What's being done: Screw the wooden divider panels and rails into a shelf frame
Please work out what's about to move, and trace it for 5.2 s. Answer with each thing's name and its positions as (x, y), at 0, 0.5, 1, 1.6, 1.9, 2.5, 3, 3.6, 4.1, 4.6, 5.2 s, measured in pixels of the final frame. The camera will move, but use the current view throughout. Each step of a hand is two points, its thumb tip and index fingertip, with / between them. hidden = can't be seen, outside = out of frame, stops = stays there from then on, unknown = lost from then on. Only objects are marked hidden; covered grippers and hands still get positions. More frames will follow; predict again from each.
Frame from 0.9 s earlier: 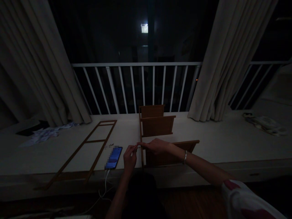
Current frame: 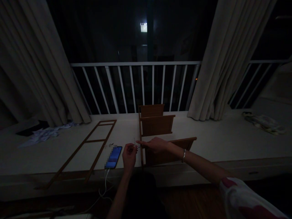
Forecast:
small metal hex key: (135, 144) (138, 145) (136, 142) (136, 144) (137, 143) (137, 151) (137, 153) (137, 153) (138, 153) (138, 155) (137, 149)
left hand: (137, 147)/(135, 146) (137, 148)/(137, 145) (136, 150)/(139, 147) (134, 150)/(139, 147) (135, 150)/(139, 146) (136, 149)/(137, 146) (137, 147)/(135, 148) (137, 148)/(135, 147) (136, 150)/(137, 148) stops

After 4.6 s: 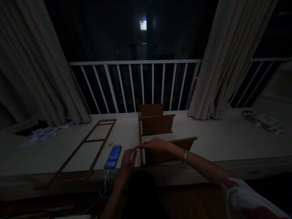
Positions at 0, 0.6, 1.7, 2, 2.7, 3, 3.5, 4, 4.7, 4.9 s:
small metal hex key: (137, 155) (136, 149) (136, 143) (137, 143) (137, 149) (135, 153) (135, 154) (136, 154) (137, 152) (137, 151)
left hand: (136, 154)/(137, 149) (135, 152)/(138, 149) (137, 146)/(136, 144) (136, 147)/(137, 144) (137, 148)/(137, 146) (136, 148)/(136, 146) (135, 149)/(134, 149) (136, 149)/(136, 148) (137, 151)/(137, 148) (137, 152)/(137, 148)

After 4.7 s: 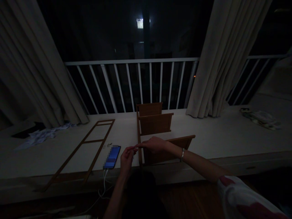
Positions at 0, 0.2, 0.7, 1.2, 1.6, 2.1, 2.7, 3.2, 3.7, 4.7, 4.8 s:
small metal hex key: (135, 151) (135, 151) (134, 148) (133, 143) (134, 145) (135, 146) (133, 152) stops

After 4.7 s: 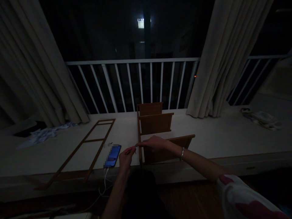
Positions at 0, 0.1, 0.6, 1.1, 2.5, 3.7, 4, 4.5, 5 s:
small metal hex key: (136, 150) (135, 150) (136, 147) (134, 142) (134, 146) (137, 146) stops

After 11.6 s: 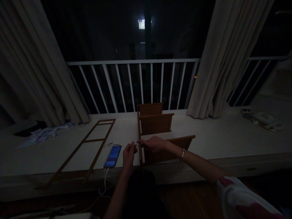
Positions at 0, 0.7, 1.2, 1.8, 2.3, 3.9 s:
left hand: (134, 145)/(136, 147) (137, 148)/(137, 147) (137, 148)/(138, 147) (137, 144)/(137, 142) (137, 147)/(137, 144) (138, 155)/(138, 154)

